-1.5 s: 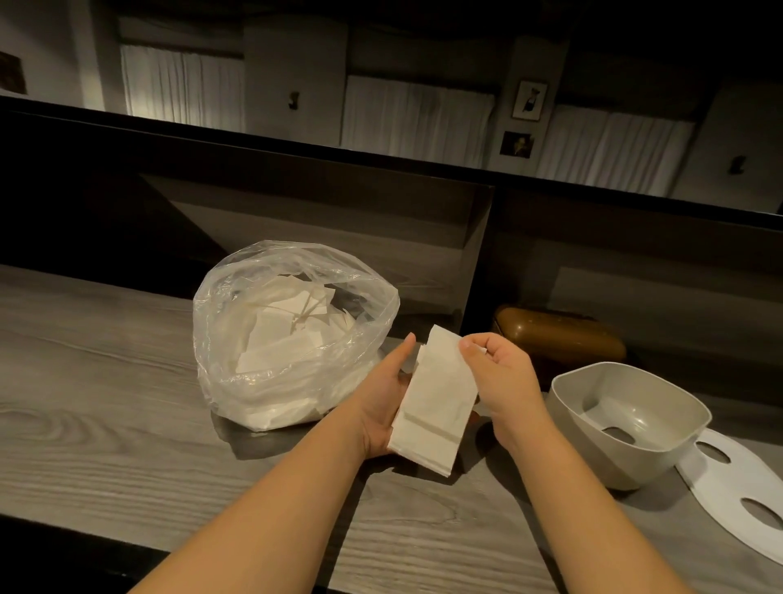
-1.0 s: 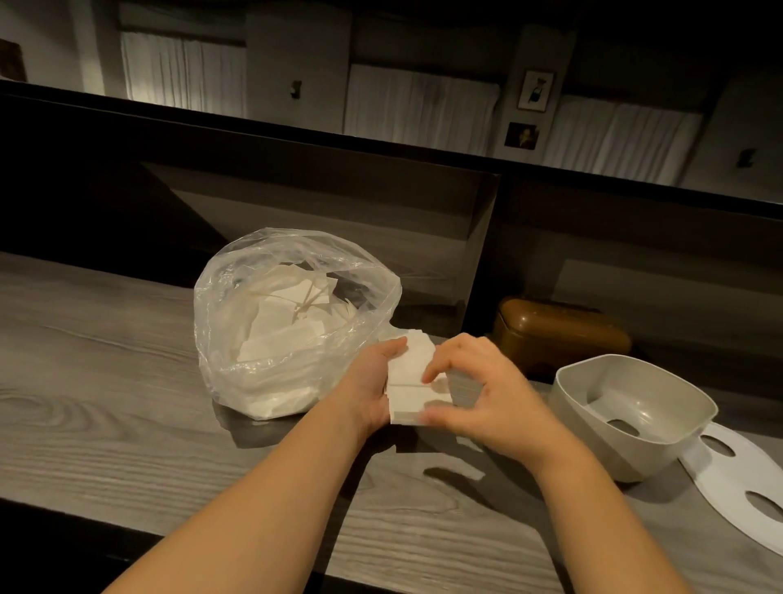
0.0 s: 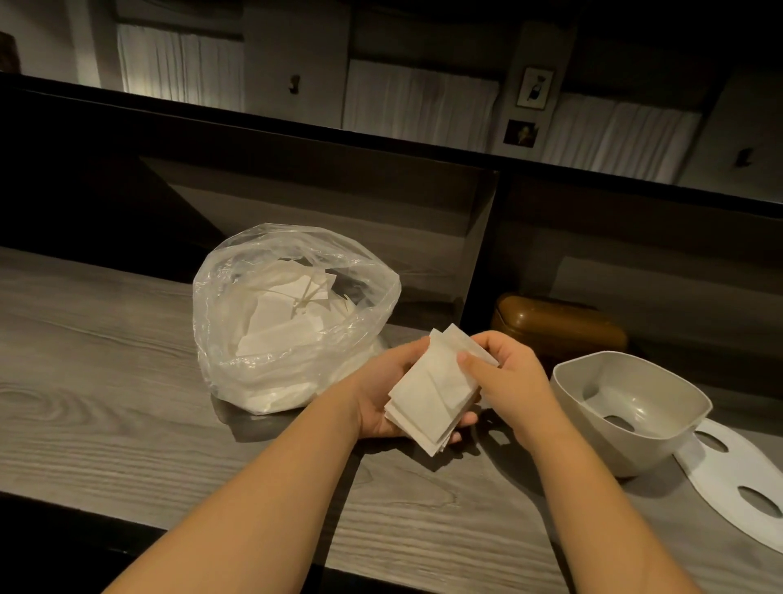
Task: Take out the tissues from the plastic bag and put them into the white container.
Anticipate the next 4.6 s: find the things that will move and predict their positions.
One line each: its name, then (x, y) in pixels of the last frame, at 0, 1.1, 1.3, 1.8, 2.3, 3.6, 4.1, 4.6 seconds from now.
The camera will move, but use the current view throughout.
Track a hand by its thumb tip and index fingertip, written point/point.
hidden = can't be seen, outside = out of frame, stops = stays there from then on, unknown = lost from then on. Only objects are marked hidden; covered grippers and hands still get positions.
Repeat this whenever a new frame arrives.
stack of white folded tissues: (437, 389) (432, 397) (435, 404) (432, 403) (433, 399) (435, 404) (452, 369) (456, 378)
left hand: (443, 338)/(472, 373) (454, 356)/(464, 381) (445, 408)/(465, 393) (438, 409)/(457, 393) (437, 408)/(462, 388) (441, 410)/(464, 396) (435, 360)/(429, 324) (439, 391)/(437, 306)
right hand: (457, 346)/(455, 347) (453, 354)/(458, 358) (457, 343)/(461, 341) (436, 383)/(446, 354) (448, 403)/(446, 348) (446, 377)/(451, 343) (452, 373)/(471, 340) (444, 413)/(477, 335)

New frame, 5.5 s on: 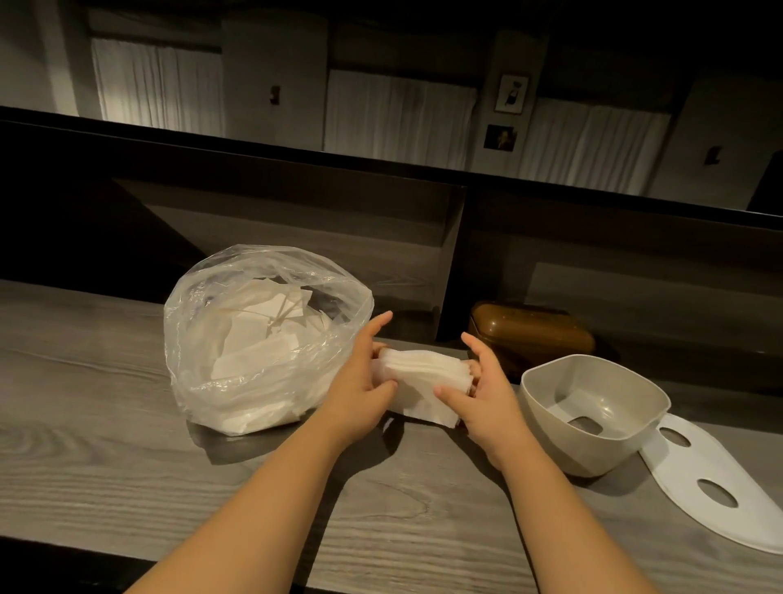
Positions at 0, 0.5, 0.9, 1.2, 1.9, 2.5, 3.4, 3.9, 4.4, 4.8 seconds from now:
stack of white folded tissues: (423, 383) (423, 389) (407, 383) (413, 372) (414, 404) (414, 393) (408, 392) (416, 374) (563, 340) (556, 388)
white plastic container: (593, 413) (593, 413) (593, 413) (593, 413) (593, 413) (593, 413) (593, 413) (593, 413) (593, 413) (575, 423)
left hand: (398, 383)/(394, 310) (410, 388)/(393, 340) (401, 345)/(392, 337) (421, 370)/(426, 360) (427, 407)/(440, 380) (419, 380)/(430, 375) (411, 366)/(419, 373) (421, 359)/(416, 355) (528, 339)/(528, 346) (527, 429)/(527, 407)
right hand: (433, 392)/(461, 331) (431, 394)/(444, 353) (409, 402)/(409, 378) (406, 389)/(405, 368) (444, 357)/(443, 360) (439, 340)/(437, 347) (457, 333)/(453, 337) (421, 343)/(426, 352) (560, 317)/(558, 322) (544, 374)/(544, 370)

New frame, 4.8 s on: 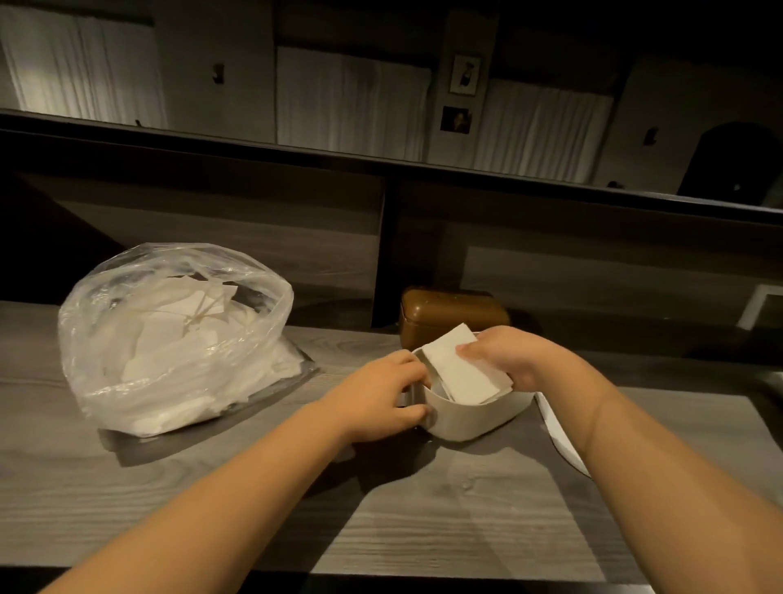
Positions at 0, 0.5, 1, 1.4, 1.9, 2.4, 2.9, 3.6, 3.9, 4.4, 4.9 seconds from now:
stack of white folded tissues: (465, 366) (415, 376) (436, 380) stops
bunch of white folded tissues: hidden hidden hidden hidden hidden (176, 312) (184, 305) (143, 286) (156, 311) (149, 299) (264, 212)
white plastic container: (472, 397) (434, 384) (422, 380) (400, 354) stops
left hand: (433, 406)/(436, 386) (368, 377)/(386, 377) (353, 359)/(379, 326) (223, 298)/(241, 287) (99, 331)/(111, 304) (110, 322)/(146, 277) (134, 307)/(142, 275) (126, 247)/(144, 251) (79, 263)/(103, 276) (45, 255)/(74, 264) (167, 266)/(178, 257)
right hand: (454, 354)/(459, 350) (407, 388)/(420, 364) (395, 340)/(406, 347) (247, 295)/(241, 311) (180, 310)/(161, 294) (160, 307)/(179, 295) (166, 292)/(166, 285) (151, 256)/(147, 254) (171, 311)/(197, 287) (161, 283)/(170, 281) (297, 211)/(298, 200)

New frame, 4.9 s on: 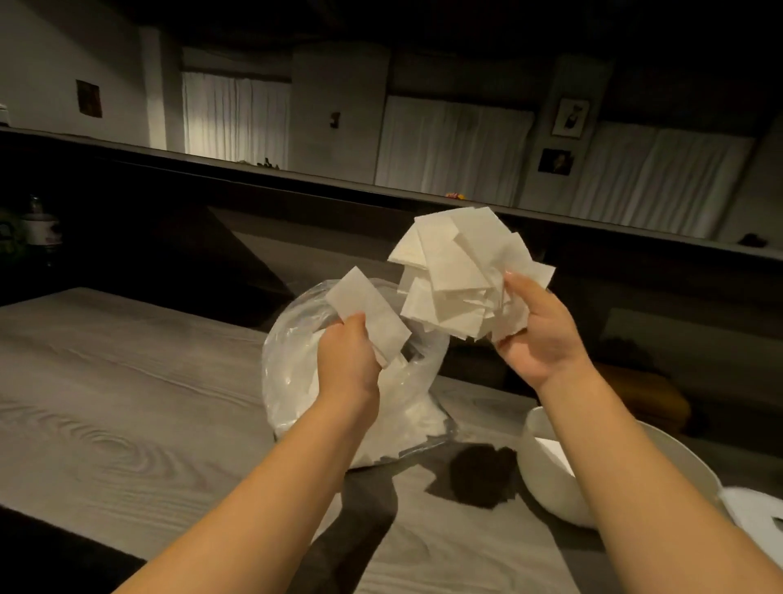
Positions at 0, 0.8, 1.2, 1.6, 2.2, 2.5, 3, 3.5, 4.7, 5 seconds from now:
bunch of white folded tissues: (469, 274) (473, 474) (461, 479) (460, 480) (499, 422) (506, 417) (492, 414) (486, 440) (491, 444) (455, 411)
left hand: (364, 313)/(376, 307) (424, 348)/(439, 349) (429, 366)/(439, 372) (432, 372)/(440, 372) (462, 401)/(477, 402) (462, 408)/(474, 413) (458, 397)/(471, 403) (467, 401)/(472, 410) (478, 389)/(489, 412) (447, 376)/(446, 373)
right hand: (501, 276)/(489, 261) (488, 432)/(492, 389) (452, 485)/(449, 454) (461, 471)/(449, 450) (513, 395)/(517, 382) (521, 391)/(533, 386) (507, 394)/(511, 383) (503, 396)/(510, 392) (495, 410)/(503, 404) (499, 441)/(496, 435)

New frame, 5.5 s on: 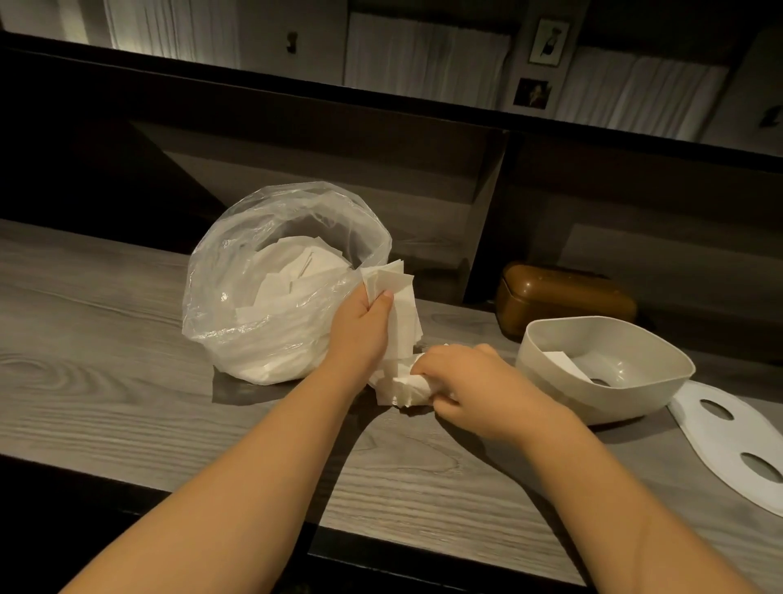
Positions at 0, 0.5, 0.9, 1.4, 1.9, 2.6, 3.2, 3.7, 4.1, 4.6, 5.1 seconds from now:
bunch of white folded tissues: (396, 333) (442, 341) (439, 355) (447, 352) (448, 332) (401, 319) (447, 312) (443, 333) (433, 332) (452, 344) (422, 321)
left hand: (386, 283)/(388, 278) (420, 322)/(421, 323) (438, 317)/(437, 343) (440, 340)/(446, 343) (420, 294)/(442, 312) (397, 289)/(393, 277) (413, 310)/(414, 301) (423, 307)/(423, 303) (400, 302)/(394, 295) (424, 299)/(441, 315) (421, 299)/(412, 296)
right hand: (423, 392)/(406, 381) (465, 324)/(471, 295) (451, 311)/(460, 305) (485, 287)/(477, 297) (486, 274)/(472, 290) (433, 389)/(457, 365) (460, 297)/(471, 284) (459, 314)/(485, 303) (456, 316)/(465, 306) (458, 298)/(467, 294) (437, 338)/(435, 331)

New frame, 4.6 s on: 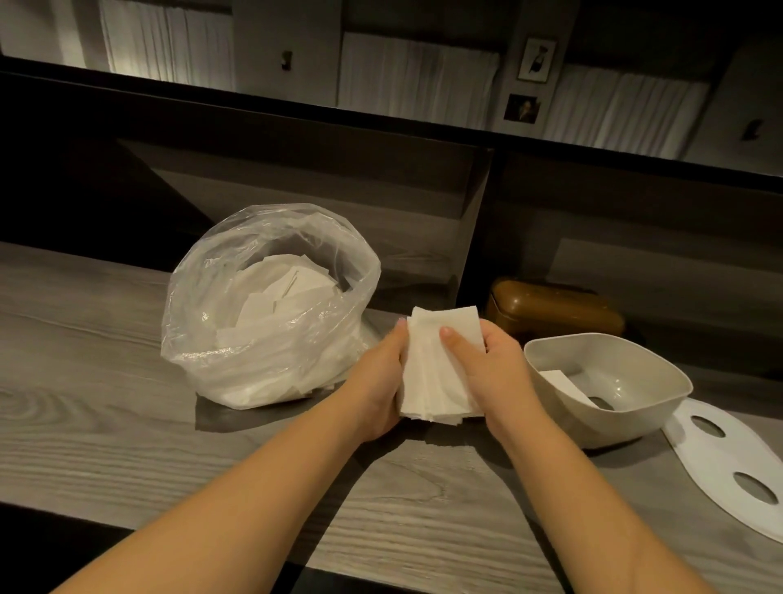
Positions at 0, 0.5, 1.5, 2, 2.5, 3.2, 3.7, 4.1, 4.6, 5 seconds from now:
bunch of white folded tissues: (439, 365) (409, 342) (443, 361) (441, 368) (439, 368) (430, 355) (434, 388) (435, 389) (433, 381) (423, 370)
left hand: (410, 319)/(429, 336) (407, 320)/(398, 317) (438, 396)/(418, 291) (434, 390)/(416, 294) (424, 377)/(406, 293) (433, 334)/(443, 331) (447, 388)/(468, 370) (452, 385)/(464, 357) (450, 377)/(458, 354) (405, 306)/(439, 335)
right hand: (445, 319)/(454, 314) (424, 359)/(423, 352) (438, 372)/(464, 329) (434, 383)/(465, 323) (441, 374)/(468, 317) (429, 350)/(434, 332) (458, 321)/(454, 331) (457, 330)/(458, 339) (584, 258)/(589, 264) (441, 320)/(449, 327)

